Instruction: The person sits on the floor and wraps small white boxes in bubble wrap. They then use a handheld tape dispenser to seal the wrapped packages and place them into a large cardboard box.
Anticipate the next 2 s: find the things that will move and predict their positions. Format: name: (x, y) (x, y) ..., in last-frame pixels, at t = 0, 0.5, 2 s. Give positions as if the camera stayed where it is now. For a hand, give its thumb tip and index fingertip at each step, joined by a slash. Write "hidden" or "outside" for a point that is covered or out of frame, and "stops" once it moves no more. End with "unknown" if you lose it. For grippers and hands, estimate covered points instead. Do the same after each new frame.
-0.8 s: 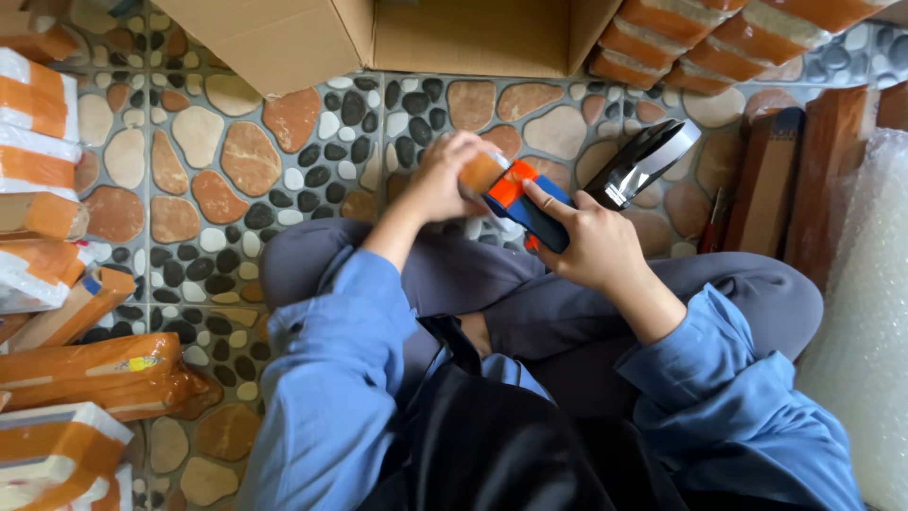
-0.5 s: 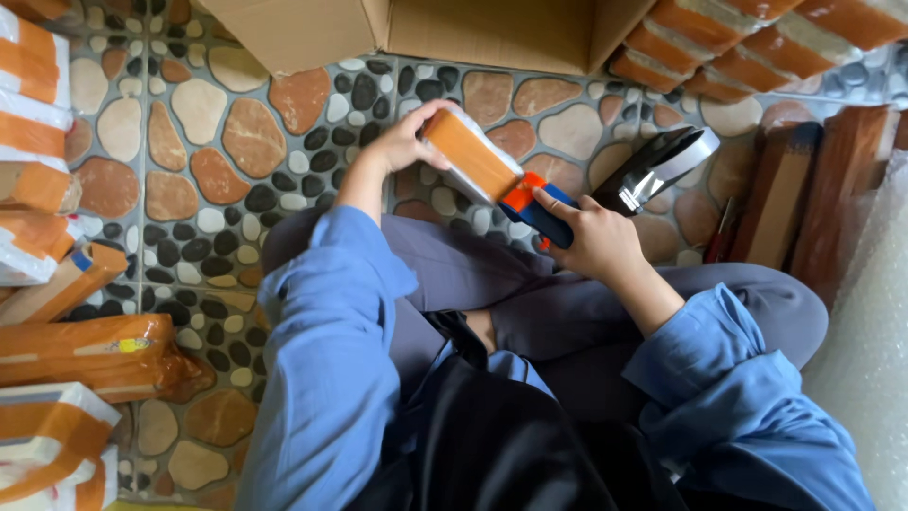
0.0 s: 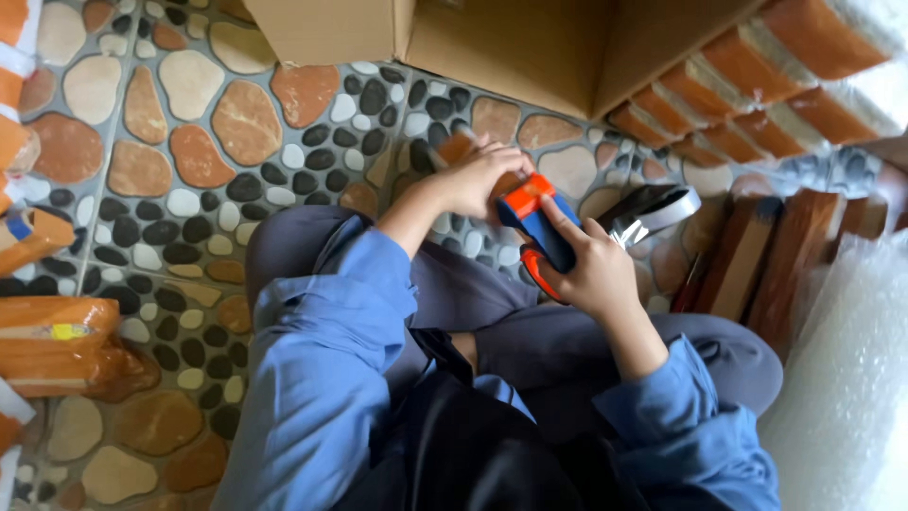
small bubble-wrapped box with orange tape: (471, 159) (480, 158) (506, 182)
left hand: (498, 228)/(530, 178) (482, 208)/(530, 172) (482, 193)/(524, 143)
right hand: (540, 266)/(541, 199) (548, 273)/(544, 212) (551, 279)/(543, 223)

